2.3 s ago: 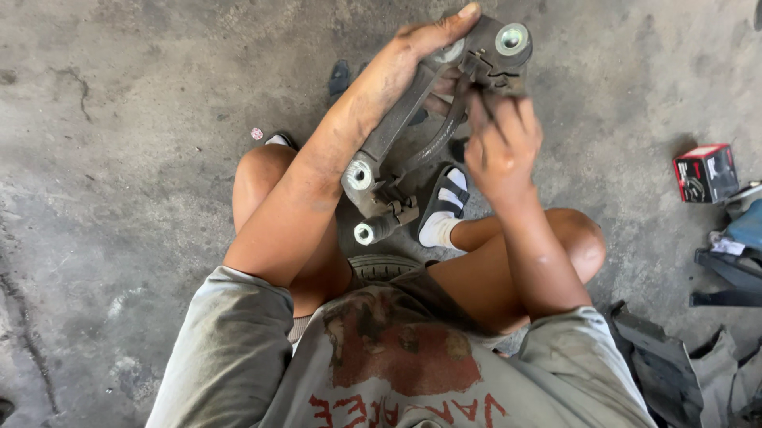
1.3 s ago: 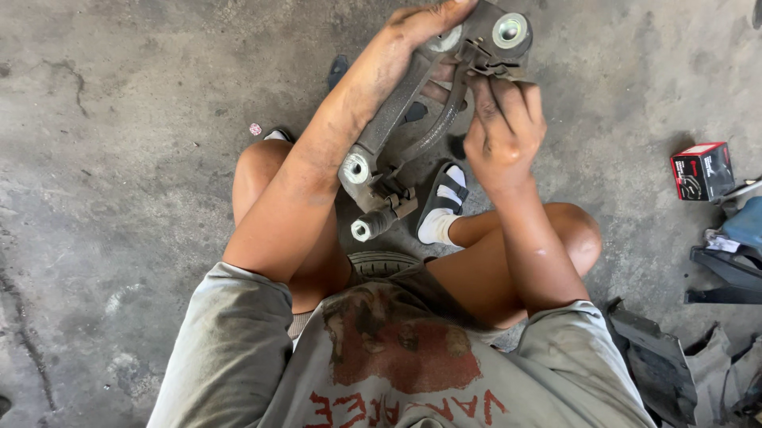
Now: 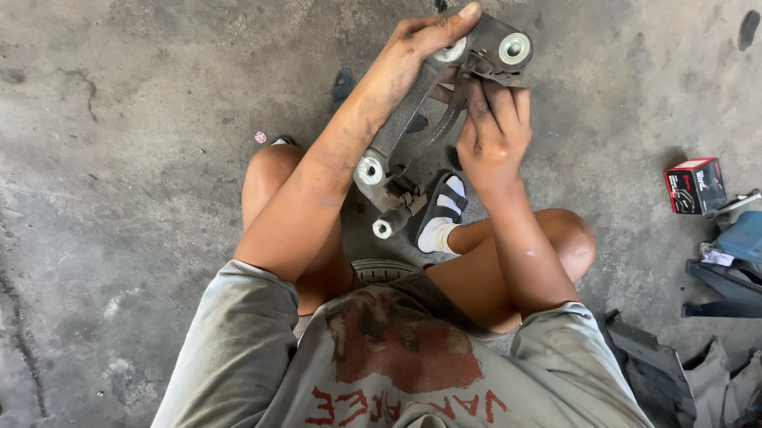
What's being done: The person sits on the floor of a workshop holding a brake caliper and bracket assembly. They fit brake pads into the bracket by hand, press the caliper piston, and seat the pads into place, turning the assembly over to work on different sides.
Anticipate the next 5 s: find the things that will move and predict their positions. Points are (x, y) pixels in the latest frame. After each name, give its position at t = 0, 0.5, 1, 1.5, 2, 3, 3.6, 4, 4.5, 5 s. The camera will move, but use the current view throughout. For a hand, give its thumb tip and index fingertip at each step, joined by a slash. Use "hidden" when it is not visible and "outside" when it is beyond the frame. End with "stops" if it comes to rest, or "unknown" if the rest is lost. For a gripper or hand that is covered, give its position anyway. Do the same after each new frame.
metal brake caliper bracket: (431, 124) (427, 116) (434, 126) (426, 121) (422, 129) (433, 124) (407, 103) (437, 113) (453, 108) (473, 56)
small piece of sandpaper: hidden (463, 98) (457, 108) (450, 117) hidden hidden (487, 122) (493, 111) (500, 96) (508, 81)
left hand: (464, 15)/(474, 53) (458, 4)/(478, 41) (466, 18)/(474, 55) (446, 23)/(467, 28) (438, 37)/(459, 52) (462, 28)/(478, 31) (407, 4)/(443, 11) (416, 3)/(462, 16) outside/(483, 22) (492, 71)/(483, 30)
right hand: (477, 111)/(470, 90) (474, 112)/(465, 94) (474, 110)/(468, 91) (459, 126)/(451, 106) (471, 117)/(464, 95) (475, 117)/(472, 92) (487, 137)/(483, 127) (493, 105)/(473, 93) (507, 72)/(497, 82) (505, 85)/(505, 85)

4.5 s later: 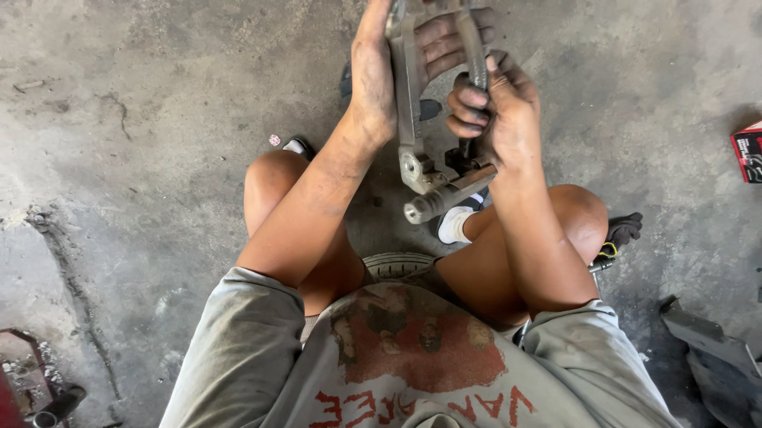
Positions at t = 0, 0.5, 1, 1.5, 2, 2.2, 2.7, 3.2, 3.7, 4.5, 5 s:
metal brake caliper bracket: (441, 101) (456, 45) (411, 59) (404, 64) (397, 68) (399, 72) (385, 69) (378, 56) (362, 26) (365, 7) (366, 12)
small piece of sandpaper: (489, 83) (495, 66) (571, 66) (476, 118) (421, 101) (422, 107) (417, 105) (417, 105) (411, 92) (409, 101) (404, 100)
left hand: outside/(465, 6) (472, 60)/(469, 14) outside unknown
right hand: (493, 57)/(485, 68) (492, 71)/(493, 71) (572, 76)/(569, 77) (472, 127)/(473, 116) (435, 135)/(419, 109) (436, 138)/(417, 117) (436, 137)/(414, 109) (431, 137)/(420, 114) (426, 133)/(416, 106) (421, 140)/(416, 122) (422, 145)/(411, 114)

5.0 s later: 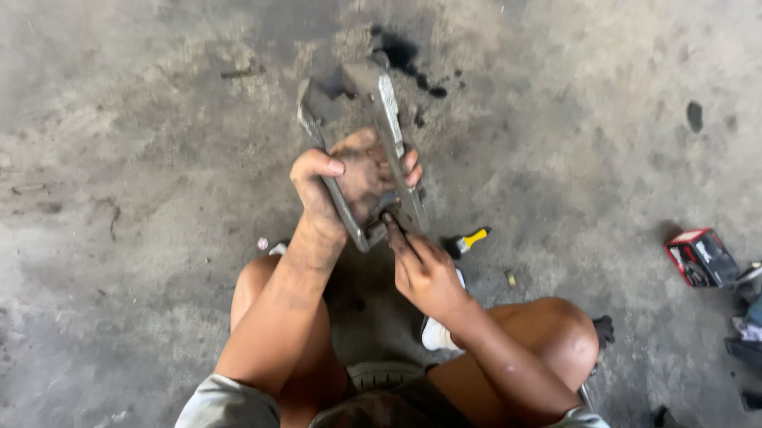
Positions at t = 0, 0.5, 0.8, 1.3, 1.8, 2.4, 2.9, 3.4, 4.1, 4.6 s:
metal brake caliper bracket: (360, 152) (358, 144) (358, 143) (364, 152) (429, 115) (380, 141) (380, 154) (385, 148) (390, 148) (374, 142)
small piece of sandpaper: (387, 215) (388, 212) (390, 215) (390, 222) (395, 218) (402, 214) (406, 212) (408, 224) (406, 210) (401, 255)
left hand: (330, 165)/(383, 139) (327, 170)/(372, 141) (325, 168)/(396, 115) (332, 135)/(397, 127) (406, 84)/(451, 75) (339, 111)/(414, 85) (327, 121)/(408, 98) (349, 134)/(422, 101) (354, 141)/(422, 105) (346, 146)/(415, 97)
right hand: (403, 253)/(393, 226) (401, 251)/(395, 232) (403, 252)/(400, 233) (396, 249)/(393, 235) (419, 213)/(420, 202) (417, 233)/(409, 221) (414, 242)/(410, 224) (408, 241)/(413, 231) (411, 241)/(414, 238) (404, 262)/(406, 251)

